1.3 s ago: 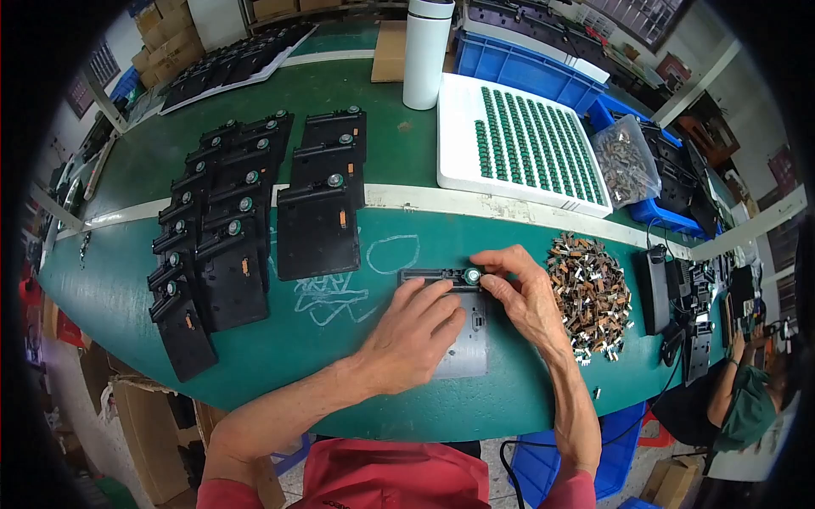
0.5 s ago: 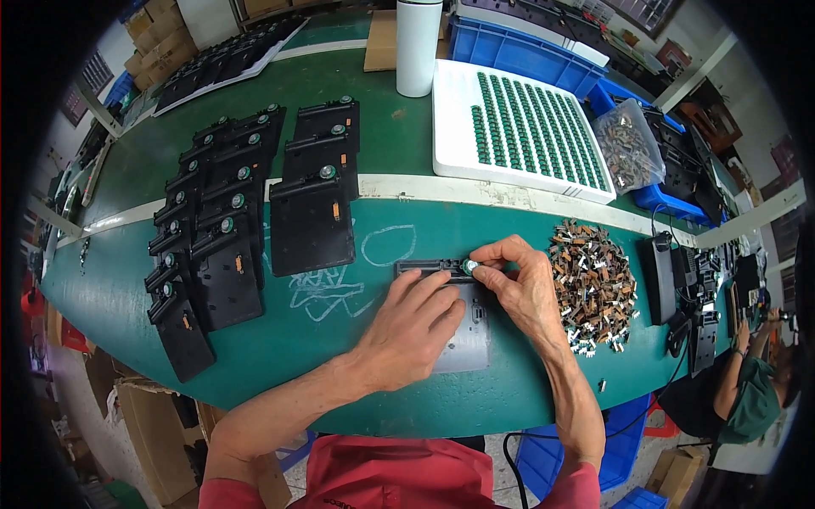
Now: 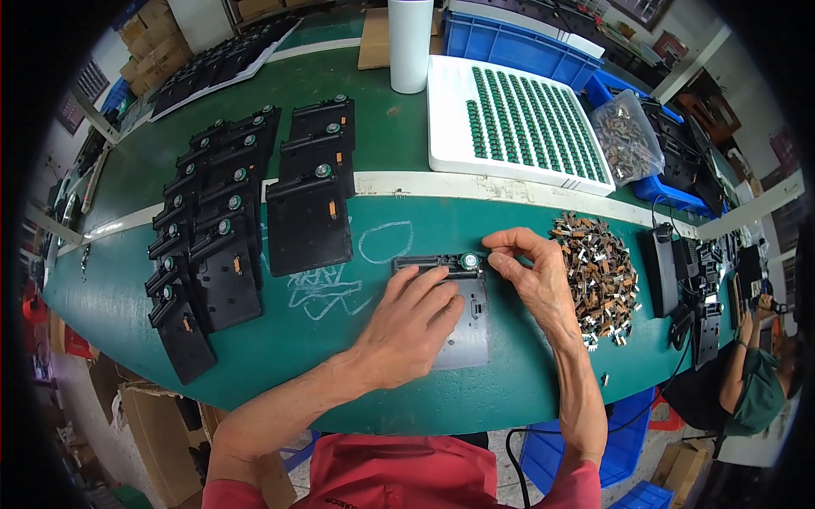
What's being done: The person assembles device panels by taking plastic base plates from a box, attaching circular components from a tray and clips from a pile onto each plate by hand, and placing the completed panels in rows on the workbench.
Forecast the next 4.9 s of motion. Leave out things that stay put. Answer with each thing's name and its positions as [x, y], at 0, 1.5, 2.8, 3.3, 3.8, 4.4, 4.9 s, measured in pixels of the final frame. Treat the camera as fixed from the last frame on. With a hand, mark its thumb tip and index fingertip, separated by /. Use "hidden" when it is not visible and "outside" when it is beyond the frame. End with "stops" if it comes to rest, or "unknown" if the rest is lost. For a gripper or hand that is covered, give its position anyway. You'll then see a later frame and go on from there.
small brown and metal clip: hidden hidden [485, 282] [489, 287] [482, 306] [478, 310] [477, 312]
right hand: [491, 261]/[488, 245] [555, 253]/[552, 245] [489, 286]/[484, 271] [492, 303]/[485, 285] [487, 316]/[486, 306] [486, 326]/[487, 305] [486, 325]/[486, 303]

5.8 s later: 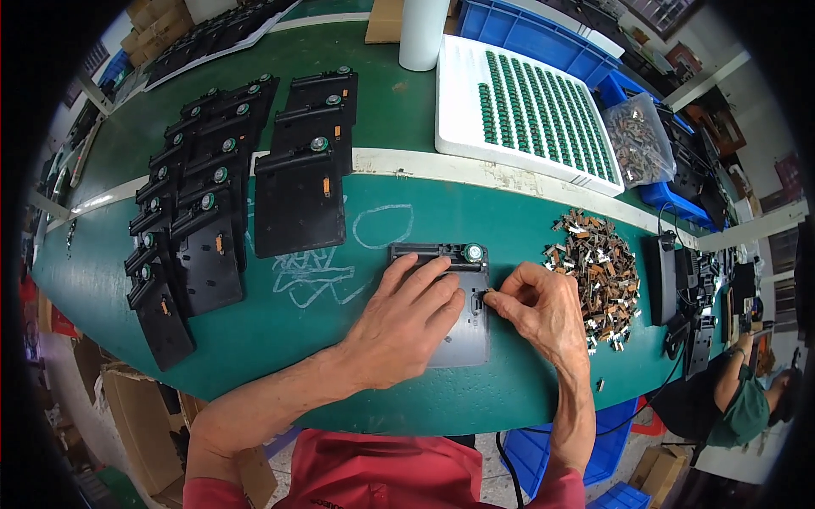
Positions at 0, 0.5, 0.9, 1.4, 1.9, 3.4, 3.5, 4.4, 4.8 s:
black plastic base plate: [438, 305] [438, 305] [439, 304] hidden hidden [446, 309] [446, 310] [305, 229] [295, 232]
round green and silver component: [472, 253] [472, 253] [472, 253] [472, 253] [472, 253] [472, 258] [472, 257] [319, 173] [317, 173]
small brown and metal clip: [488, 295] [496, 302] [483, 300] [479, 305] [479, 306] [475, 307] [473, 308] [326, 222] [324, 223]
right hand: [494, 306]/[507, 299] [508, 314]/[492, 290] [488, 312]/[483, 292] [486, 318]/[481, 298] [483, 314]/[485, 300] [501, 278]/[508, 276] stops

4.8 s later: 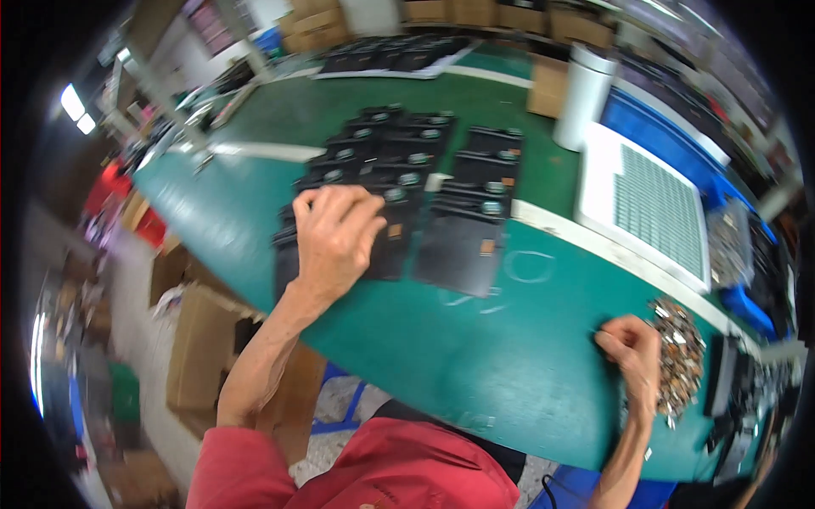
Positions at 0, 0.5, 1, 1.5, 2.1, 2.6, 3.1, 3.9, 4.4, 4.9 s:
black plastic base plate: hidden hidden [230, 392] [242, 339] [550, 338] [532, 323] [532, 356] [554, 353] [554, 355] [567, 342]
round green and silver component: hidden hidden hidden hidden hidden hidden hidden [618, 181] [642, 180] [619, 327]
left hand: [372, 225]/[372, 208] [247, 393]/[229, 386] [259, 403]/[256, 400] [208, 327]/[206, 305] [549, 297]/[559, 284] [494, 326]/[489, 310] [514, 436]/[486, 429] [549, 419]/[576, 388] [547, 421]/[576, 388] [558, 416]/[583, 379]
right hand: [601, 338]/[606, 338] [618, 328]/[624, 331] [622, 328]/[628, 330] [616, 336]/[621, 333] [579, 359]/[576, 335] [607, 329]/[614, 309] [581, 337]/[587, 315] [624, 182]/[621, 180] [644, 177]/[638, 182] [624, 326]/[620, 314]

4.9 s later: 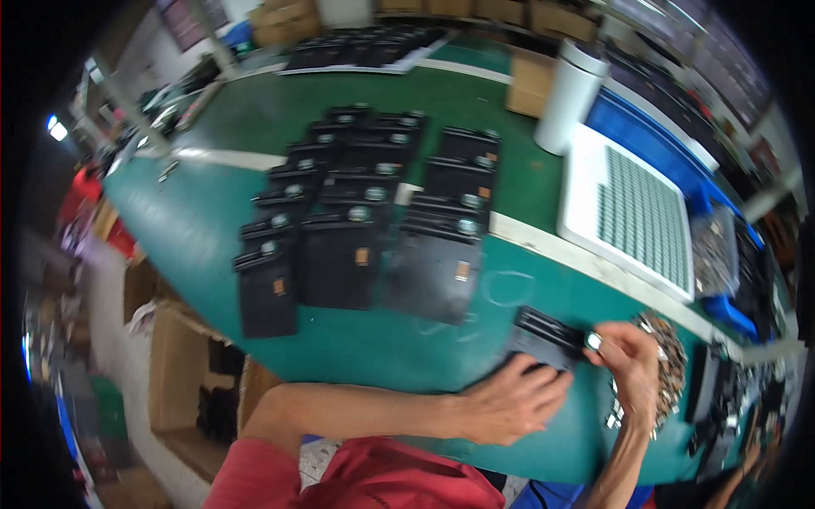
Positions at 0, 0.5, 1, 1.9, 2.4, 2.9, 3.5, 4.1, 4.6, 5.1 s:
black plastic base plate: [540, 356] [538, 352] [539, 353] [524, 360] stops
round green and silver component: [593, 341] [586, 334] [585, 340] [575, 335] stops
small brown and metal clip: hidden hidden hidden hidden hidden hidden hidden hidden [632, 313] [582, 341]
left hand: [534, 428]/[557, 393] [540, 423]/[562, 386] [542, 425]/[563, 391] [518, 427]/[549, 396] stops
right hand: [598, 341]/[594, 328] [589, 341]/[591, 324] [591, 351]/[594, 337] [574, 344]/[575, 330] [578, 342]/[573, 324] [570, 341]/[576, 333] [573, 344]/[573, 326] [604, 333]/[607, 317] [632, 321]/[632, 310] [584, 349]/[577, 332]

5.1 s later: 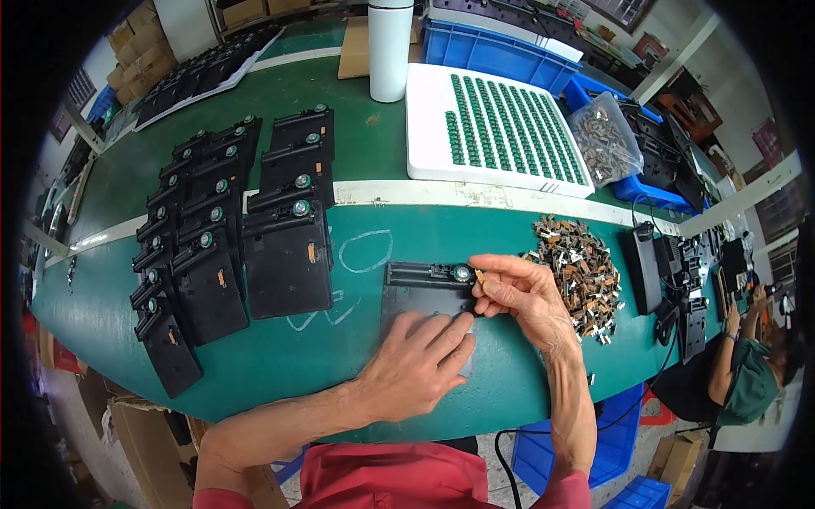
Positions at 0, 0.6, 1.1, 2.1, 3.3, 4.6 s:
small brown and metal clip: [480, 276] [481, 295] [481, 289] [481, 318] [466, 323] [465, 320]
left hand: [454, 384]/[468, 344] [457, 385]/[466, 342] [454, 385]/[467, 345] [452, 385]/[460, 352] [453, 386]/[462, 352] [445, 387]/[453, 362]
right hand: [485, 283]/[472, 268] [486, 291]/[485, 289] [489, 291]/[482, 281] [491, 315]/[489, 309] [474, 328]/[472, 317] [479, 308]/[480, 288]

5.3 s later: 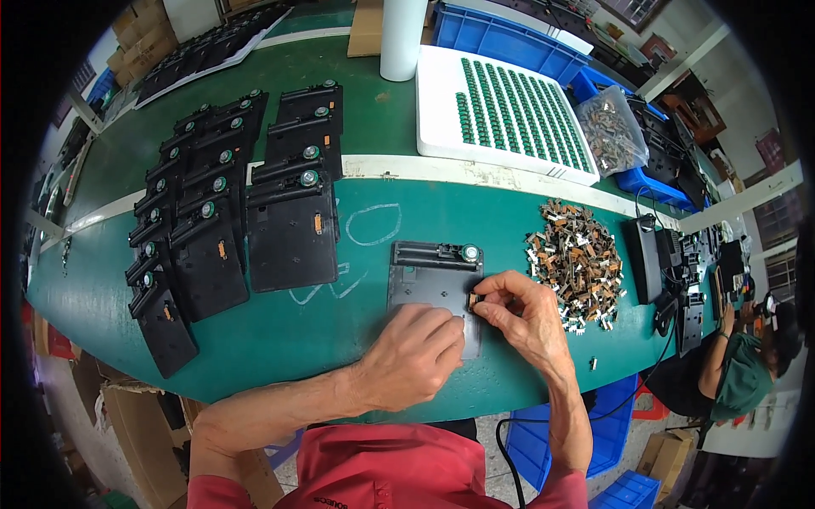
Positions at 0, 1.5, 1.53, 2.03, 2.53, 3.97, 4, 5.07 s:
black plastic base plate: [434, 299] [455, 309] [453, 309] [453, 309] [415, 293] [305, 61] [306, 62] [313, 68]
round green and silver component: [470, 253] [473, 252] [471, 251] [476, 252] [435, 228] [305, 45] [305, 46] hidden
small brown and metal clip: [474, 302] [486, 295] [485, 294] [487, 298] [451, 281] [313, 65] [313, 65] hidden
left hand: [451, 367]/[458, 341] [437, 336]/[446, 311] [432, 327]/[442, 301] [425, 289]/[432, 257] [378, 264]/[382, 237] [279, 56]/[278, 50] [279, 57]/[279, 52] [93, 243]/[80, 217]
right hand: [480, 307]/[482, 294] [481, 271]/[488, 247] [481, 271]/[487, 248] [481, 275]/[488, 251] [498, 267]/[500, 243] [490, 294]/[488, 282] [490, 294]/[487, 282] [511, 271]/[509, 264]

